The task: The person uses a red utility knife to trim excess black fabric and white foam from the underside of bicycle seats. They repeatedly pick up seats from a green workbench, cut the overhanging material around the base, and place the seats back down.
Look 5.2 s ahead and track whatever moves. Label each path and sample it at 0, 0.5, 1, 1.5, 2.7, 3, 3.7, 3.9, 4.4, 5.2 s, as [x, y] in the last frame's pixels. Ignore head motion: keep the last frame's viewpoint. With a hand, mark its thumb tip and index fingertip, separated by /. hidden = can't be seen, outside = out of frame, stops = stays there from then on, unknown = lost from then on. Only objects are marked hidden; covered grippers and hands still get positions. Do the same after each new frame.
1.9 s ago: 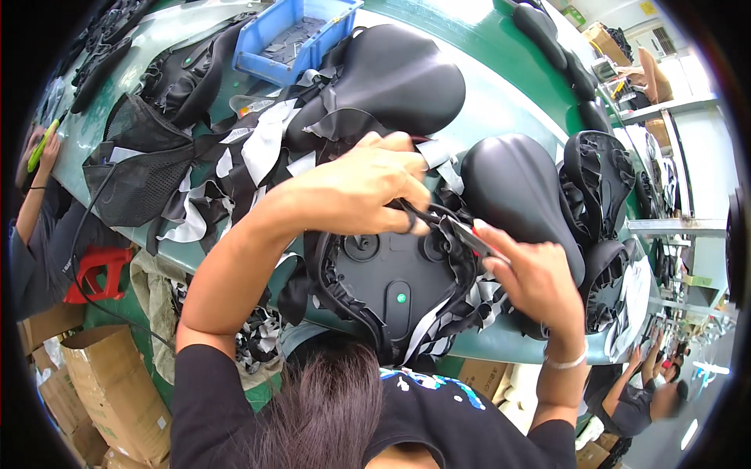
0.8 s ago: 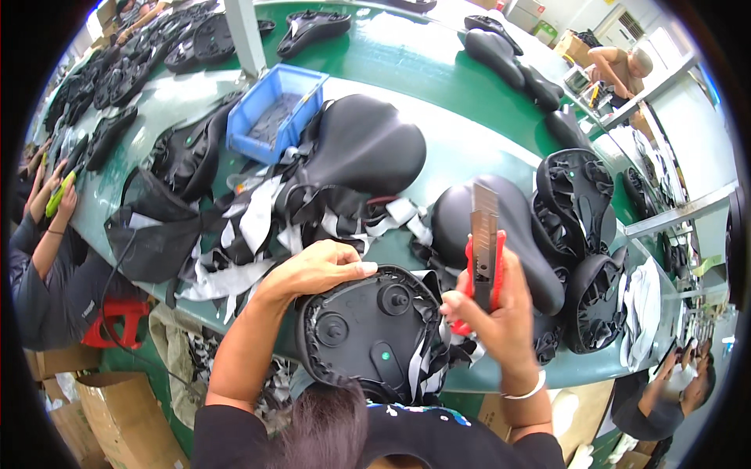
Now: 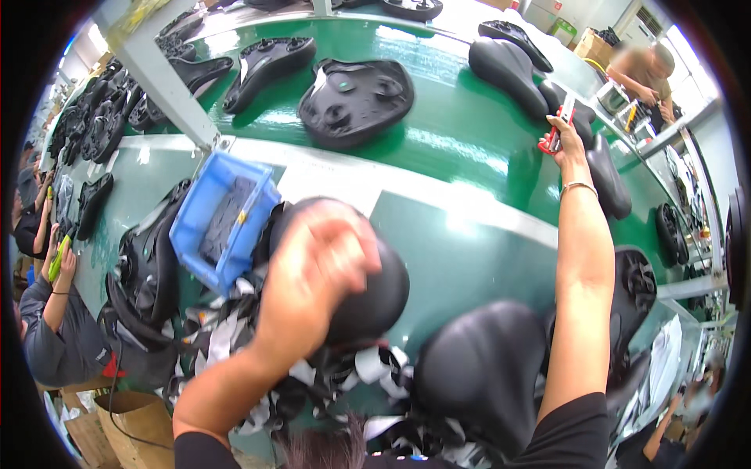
red utility knife: [559, 124] [555, 71] [579, 465] [434, 444] outside [400, 462] [415, 433] [408, 429] [403, 441] outside
black bicycle seat with green sticker: [507, 73] [499, 74] [333, 434] [335, 426] [327, 449] outside [329, 434] outside [344, 446] [341, 454]
black and white fabric strip: hidden hidden hidden hidden [374, 452] outside [316, 406] outside [337, 428] [113, 425]
left hand: [356, 254]/[361, 225] [389, 296]/[390, 283] [285, 441]/[292, 359] [328, 407]/[338, 376] [364, 455]/[344, 450] [317, 454]/[334, 462] [246, 365]/[288, 364] outside [333, 439]/[326, 421] [73, 422]/[72, 405]
right hand: [547, 114]/[554, 109] [540, 57]/[543, 67] outside/[567, 427] [441, 449]/[418, 442] outside/[420, 465] outside/[403, 463] [433, 451]/[425, 429] [429, 437]/[397, 424] [422, 456]/[403, 436] outside

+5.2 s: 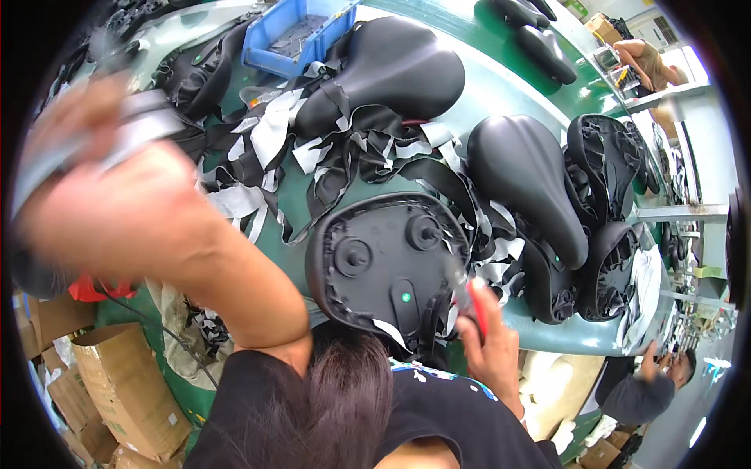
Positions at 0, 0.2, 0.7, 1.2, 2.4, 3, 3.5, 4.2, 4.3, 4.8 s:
red utility knife: [467, 299] [467, 235] [572, 42] [536, 16] [606, 120] [481, 248] [499, 281] [499, 255] [473, 234] [470, 226]
black bicycle seat with green sticker: [387, 267] [377, 266] outside outside outside hidden hidden hidden hidden hidden
black bicycle seat: [516, 12] [516, 12] [516, 12] outside [413, 175] [382, 227] [366, 268] [385, 260] [392, 263] [391, 232]
black bicycle seat: [546, 54] [546, 54] [546, 54] [546, 54] [557, 84] [531, 103] stops
black and white fabric strip: hidden hidden hidden hidden hidden hidden hidden [443, 203] [445, 196] [428, 149]
left hand: [74, 87]/[83, 84] [364, 160]/[333, 118] [471, 49]/[462, 45] [480, 164]/[476, 154] [367, 156]/[357, 163] [403, 167]/[395, 162] [334, 222]/[330, 206] [447, 209]/[433, 201] [452, 198]/[435, 201] [419, 138]/[405, 137]
right hand: [459, 323]/[478, 281] [436, 263]/[478, 218] [559, 32]/[562, 28] [530, 2]/[543, 7] [595, 102]/[592, 94] [484, 273]/[468, 236] [467, 304]/[490, 265] [491, 267]/[508, 227] [476, 269]/[480, 229] [474, 258]/[479, 219]

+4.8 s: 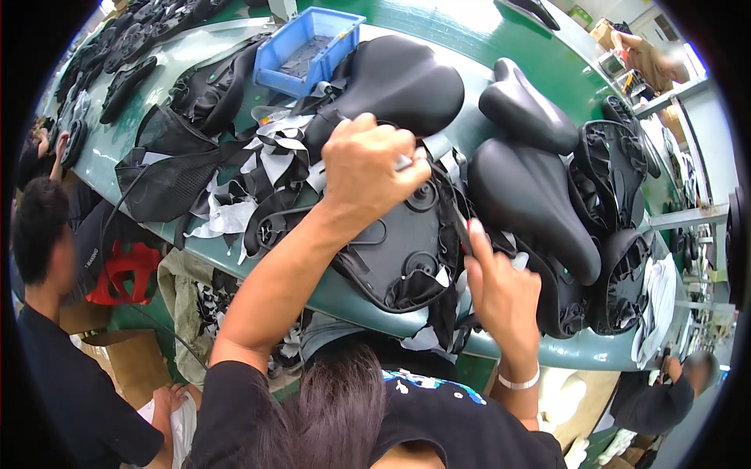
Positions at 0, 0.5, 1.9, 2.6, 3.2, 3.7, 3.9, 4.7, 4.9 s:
red utility knife: [468, 237] [472, 218] [583, 250] [456, 65] [525, 130] [482, 277] [455, 255] [438, 312] [457, 241]
black bicycle seat: [387, 244] [377, 273] [433, 18] outside outside outside hidden hidden hidden
wide black bicycle seat: [397, 86] [397, 86] [397, 86] [379, 86] [415, 87] [348, 259] [355, 261] [345, 263] [347, 270]
pile of black and white fabric scraps: [272, 164] [272, 164] [272, 164] [282, 168] [383, 280] [228, 307] stops
black and white fabric strip: [420, 162] [315, 292] hidden hidden hidden hidden hidden hidden hidden
left hand: [411, 151]/[397, 151] [271, 260]/[315, 292] [363, 85]/[367, 97] [310, 183]/[273, 136] [368, 329]/[395, 311] [277, 273]/[274, 262] [321, 215]/[313, 203] [316, 204]/[319, 198] [309, 220]/[308, 208]
right hand: [474, 268]/[477, 229] [486, 241]/[459, 213] [551, 245]/[574, 226] [441, 81]/[448, 66] [489, 151]/[501, 105] [448, 298]/[463, 279] [438, 270]/[457, 239] [436, 328]/[447, 306] [431, 269]/[459, 225]

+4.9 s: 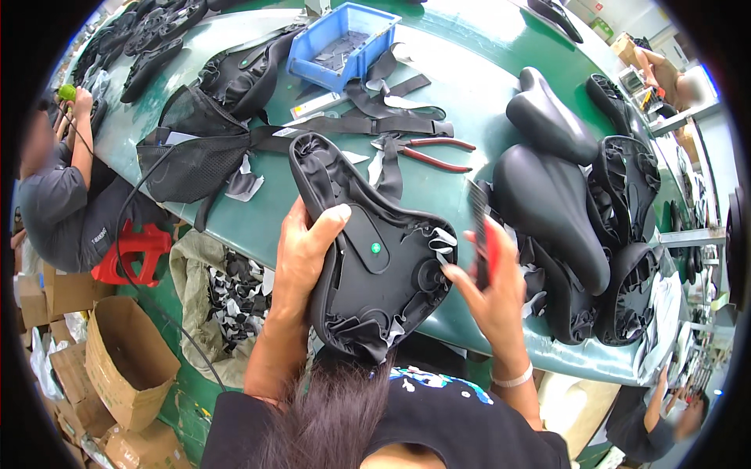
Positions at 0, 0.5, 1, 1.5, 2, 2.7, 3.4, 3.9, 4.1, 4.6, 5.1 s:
red utility knife: [483, 244] [534, 229] [495, 259] [482, 290] [486, 249] [484, 221] [506, 225] [493, 223] [485, 235] [480, 263] [488, 259]
wide black bicycle seat: [375, 264] [393, 261] [399, 265] [402, 262] [398, 236] [403, 234] [399, 247] [397, 249] [399, 249] [395, 239] [404, 224]
left hand: [344, 210]/[342, 199] [452, 242]/[424, 225] [447, 248]/[437, 246] [446, 226]/[442, 222] [430, 137]/[427, 152] [422, 163]/[408, 151] [453, 204]/[451, 188] [463, 193]/[453, 190] [465, 187]/[454, 182] [478, 145]/[470, 146] [465, 170]/[443, 167]
right hand: [457, 269]/[487, 229] [508, 250]/[531, 215] [493, 287]/[507, 239] [483, 320]/[495, 275] [482, 279]/[495, 232] [495, 253]/[493, 209] [505, 244]/[511, 201] [495, 242]/[498, 197] [488, 267]/[493, 219] [490, 288]/[491, 244] [492, 279]/[496, 235]

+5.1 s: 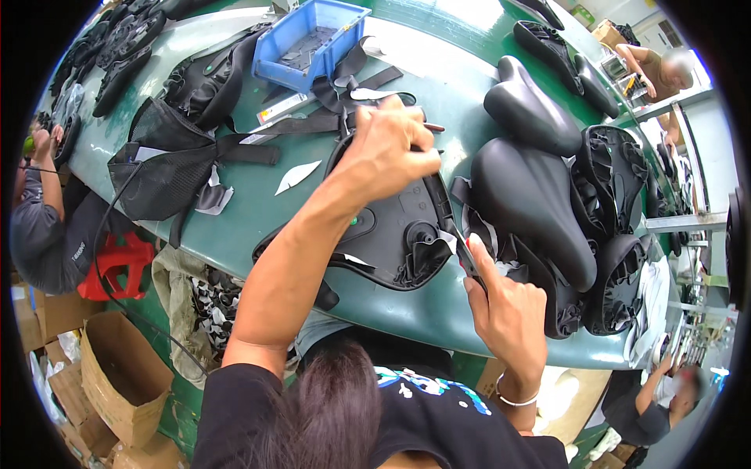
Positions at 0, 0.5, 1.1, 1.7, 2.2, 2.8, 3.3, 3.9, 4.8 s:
red utility knife: [468, 258] [458, 233] [477, 312] [614, 63] [520, 31] [520, 224] [474, 284] [530, 200] [491, 271]
wide black bicycle seat: [381, 223] [398, 285] outside outside outside outside outside outside hidden
black bicycle seat with green sticker: [548, 53] [548, 53] [548, 53] [548, 53] [504, 16] [399, 230] [388, 238] [387, 250] [390, 249]
black and white fabric strip: [437, 193] [402, 223] [296, 125] hidden hidden hidden hidden hidden hidden
left hand: [439, 167]/[416, 165] [385, 151]/[388, 200] [299, 136]/[305, 135] [437, 219]/[431, 208] [440, 180]/[438, 189] [408, 167]/[396, 155] [393, 171]/[383, 165] [345, 216]/[317, 174] [396, 143]/[378, 135]
right hand: [473, 278]/[475, 233] [487, 256]/[461, 217] [471, 343]/[488, 298] [589, 57]/[593, 55] [505, 19]/[510, 25] [496, 256]/[513, 213] [467, 314]/[477, 272] [502, 221]/[524, 185] [482, 288]/[491, 247]

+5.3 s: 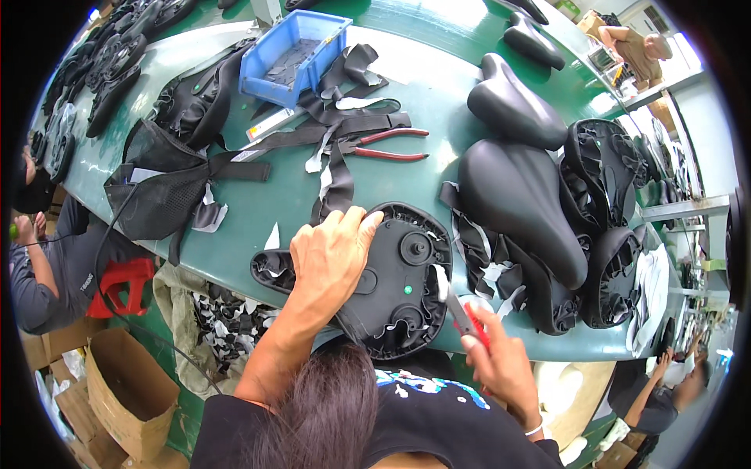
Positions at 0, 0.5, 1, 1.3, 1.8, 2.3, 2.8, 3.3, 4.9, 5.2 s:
red utility knife: [464, 317] [487, 200] [491, 267] [462, 270] [461, 213] [474, 268] [451, 340] [461, 304] [443, 211] [492, 255]
black bicycle seat with green sticker: [381, 279] [378, 282] [379, 279] [375, 279] [397, 273] [380, 280] [401, 282] [383, 296] outside hidden
black bicycle seat: [533, 42] [533, 42] [533, 42] [533, 42] [533, 42] [533, 42] [533, 42] [533, 42] [426, 106] [368, 227]
black and white fabric strip: hidden hidden hidden hidden [380, 225] [371, 224] [344, 220] [364, 256] hidden hidden
left hand: [379, 216]/[361, 221] [408, 232]/[403, 198] [424, 235]/[421, 227] [428, 239]/[423, 232] [340, 208]/[346, 206] [350, 243]/[337, 214] [176, 142]/[216, 172] [350, 208]/[320, 240] [367, 117]/[394, 125] [356, 164]/[364, 145]
right hand: [468, 334]/[481, 294] [467, 223]/[478, 193] [486, 287]/[500, 246] [463, 294]/[468, 252] [484, 232]/[460, 201] [491, 290]/[474, 252] [457, 359]/[469, 318] [462, 335]/[468, 289] [467, 210]/[448, 191] [473, 288]/[481, 243]

